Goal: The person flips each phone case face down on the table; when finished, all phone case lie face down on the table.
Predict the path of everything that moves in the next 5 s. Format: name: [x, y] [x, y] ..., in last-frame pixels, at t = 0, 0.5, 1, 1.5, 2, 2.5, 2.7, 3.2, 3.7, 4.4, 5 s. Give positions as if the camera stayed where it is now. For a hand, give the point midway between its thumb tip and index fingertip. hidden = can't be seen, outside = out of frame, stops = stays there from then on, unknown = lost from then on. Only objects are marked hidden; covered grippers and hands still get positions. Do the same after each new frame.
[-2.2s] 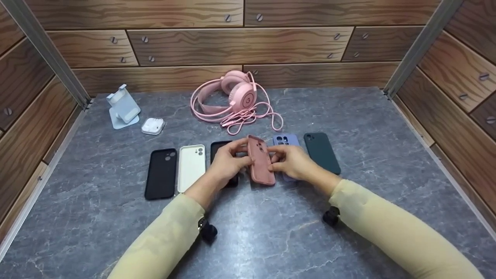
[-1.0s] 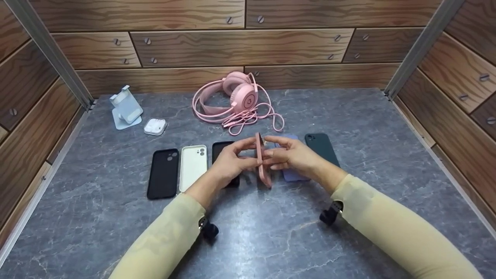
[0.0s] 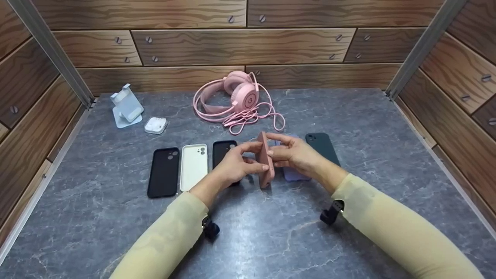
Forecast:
left hand: [273, 158] [273, 160] [272, 159] [267, 153] [266, 151] [261, 149] [260, 149] [260, 150] [258, 151] stops

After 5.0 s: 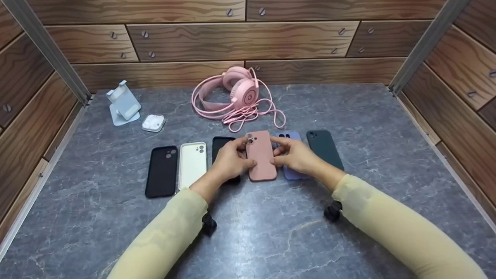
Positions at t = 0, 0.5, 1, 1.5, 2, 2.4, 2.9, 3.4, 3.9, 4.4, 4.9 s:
left hand: [259, 153] [259, 153] [259, 155] [250, 146] [226, 147] [223, 152] [224, 156] stops
right hand: [277, 153] [277, 153] [277, 153] [275, 149] [258, 150] [245, 152] [243, 156] stops

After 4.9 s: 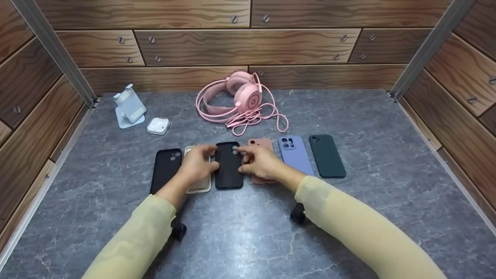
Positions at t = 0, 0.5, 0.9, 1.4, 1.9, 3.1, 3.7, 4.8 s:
black phone case: [229, 165] [229, 164] [229, 163] [231, 162] [232, 161] [234, 161] [237, 161] [241, 161]
left hand: [225, 159] [224, 157] [227, 154] [231, 151] [234, 151] [237, 152] [245, 154] [249, 157]
right hand: [246, 162] [246, 163] [246, 163] [246, 164] [246, 164] [246, 150] stops

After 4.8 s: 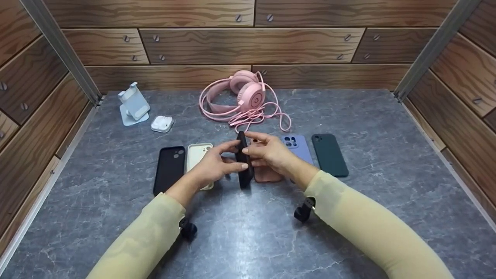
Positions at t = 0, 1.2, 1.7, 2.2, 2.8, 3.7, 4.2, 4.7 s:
black phone case: [244, 159] [242, 152] [239, 150] [236, 150] [235, 153] [235, 157] stops
left hand: [252, 156] [247, 151] [243, 149] [239, 146] [235, 146] [235, 150] stops

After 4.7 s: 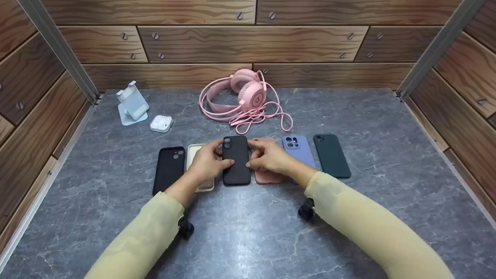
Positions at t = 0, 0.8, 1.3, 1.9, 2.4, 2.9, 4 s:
left hand: [236, 153] [237, 156] [235, 153] [207, 151] [201, 157] stops
right hand: [254, 156] [254, 158] [255, 158] [248, 153] [225, 157] [221, 160] [218, 167]

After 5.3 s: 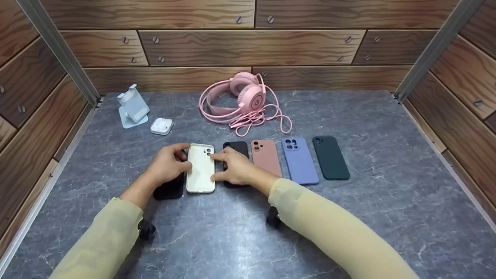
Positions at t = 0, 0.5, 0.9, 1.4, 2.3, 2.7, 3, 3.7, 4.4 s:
white phone case: [201, 168] [202, 166] [204, 165] [205, 164] [209, 164] [211, 163] [213, 163] [215, 163] [218, 163]
left hand: [198, 159] [201, 155] [205, 152] [208, 151] [213, 152] [217, 154] [221, 155] [224, 157] [225, 160]
right hand: [219, 170] [219, 170] [219, 171] [220, 172] [221, 152] [223, 149] stops

